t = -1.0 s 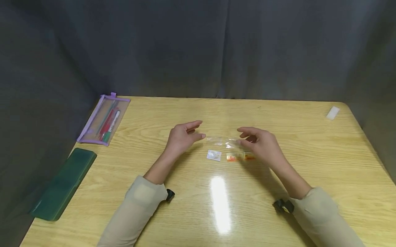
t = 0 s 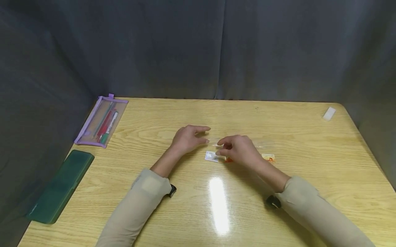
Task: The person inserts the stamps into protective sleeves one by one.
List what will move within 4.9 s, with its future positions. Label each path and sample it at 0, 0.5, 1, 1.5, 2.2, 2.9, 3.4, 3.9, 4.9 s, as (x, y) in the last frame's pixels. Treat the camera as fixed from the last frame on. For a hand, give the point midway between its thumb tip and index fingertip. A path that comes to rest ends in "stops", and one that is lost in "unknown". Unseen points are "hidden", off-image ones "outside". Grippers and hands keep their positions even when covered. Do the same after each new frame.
white postage stamp: (212, 156) (212, 156) (211, 156) (211, 156) (229, 139) (240, 135) (239, 135) (237, 136) (235, 134)
clear plastic stamp sleeve: (213, 142) (213, 142) (213, 141) (212, 140) (209, 133) (215, 141) (214, 138) (217, 138) (220, 136)
left hand: (210, 133) (208, 135) (210, 137) (208, 141) (208, 135) (213, 137) (213, 136) (214, 136) (218, 134)
right hand: (217, 148) (214, 152) (214, 154) (215, 153) (231, 139) (241, 135) (240, 135) (239, 136) (235, 135)

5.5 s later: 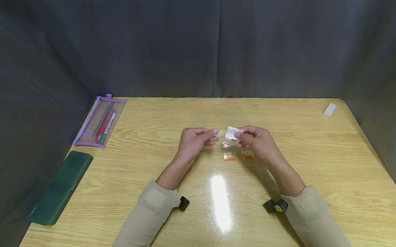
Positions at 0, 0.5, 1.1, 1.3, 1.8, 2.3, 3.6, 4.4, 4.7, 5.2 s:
white postage stamp: (233, 134) (233, 134) (235, 133) (234, 134) (235, 135) (233, 140) stops
clear plastic stamp sleeve: (219, 134) (219, 134) (220, 135) (220, 135) (221, 137) (221, 138) (223, 141) stops
left hand: (217, 132) (217, 131) (218, 132) (218, 132) (220, 133) (221, 134) (222, 136) stops
right hand: (234, 133) (232, 135) (234, 134) (234, 136) (234, 136) (234, 140) (234, 141) (233, 143) (233, 142) (232, 139)

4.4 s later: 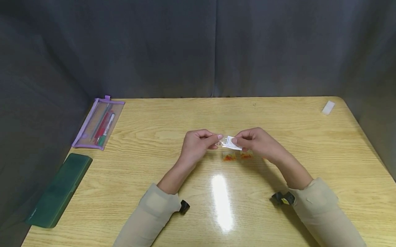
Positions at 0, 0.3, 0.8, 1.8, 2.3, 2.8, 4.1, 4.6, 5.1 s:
white postage stamp: (232, 143) (233, 142) (234, 141) (234, 142) (234, 143) (237, 136) (236, 132) (235, 139) (234, 139)
right hand: (232, 142) (232, 141) (231, 138) (232, 140) (232, 140) (234, 133) (234, 130) (233, 135) (233, 136)

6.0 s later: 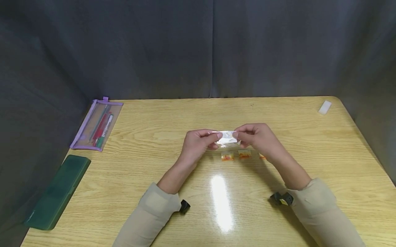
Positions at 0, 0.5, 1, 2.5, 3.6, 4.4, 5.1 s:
white postage stamp: (228, 137) (224, 137) (223, 138) (222, 138) (207, 138) (203, 141) (203, 141)
clear plastic stamp sleeve: (223, 137) (222, 137) (223, 138) (221, 138) (207, 138) (203, 141) (203, 141)
left hand: (221, 134) (220, 134) (221, 135) (217, 136) (202, 135) (197, 132) (214, 134)
right hand: (232, 134) (232, 135) (230, 136) (228, 136) (213, 136) (219, 131) (232, 144)

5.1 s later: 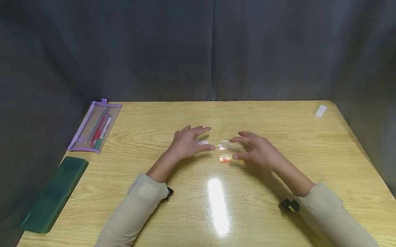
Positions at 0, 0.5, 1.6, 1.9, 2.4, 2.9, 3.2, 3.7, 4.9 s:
orange and yellow postage stamp: (226, 158) (226, 158) (231, 150) (237, 143) (235, 138) (237, 140) (235, 140) (232, 137) (229, 141)
clear plastic stamp sleeve: (226, 145) (226, 145) (224, 141) (217, 136) (211, 138) (213, 140) (213, 140) (213, 139) (215, 138)
right hand: (230, 146) (229, 154) (234, 149) (238, 144) (236, 138) (239, 141) (236, 140) (233, 135) (231, 142)

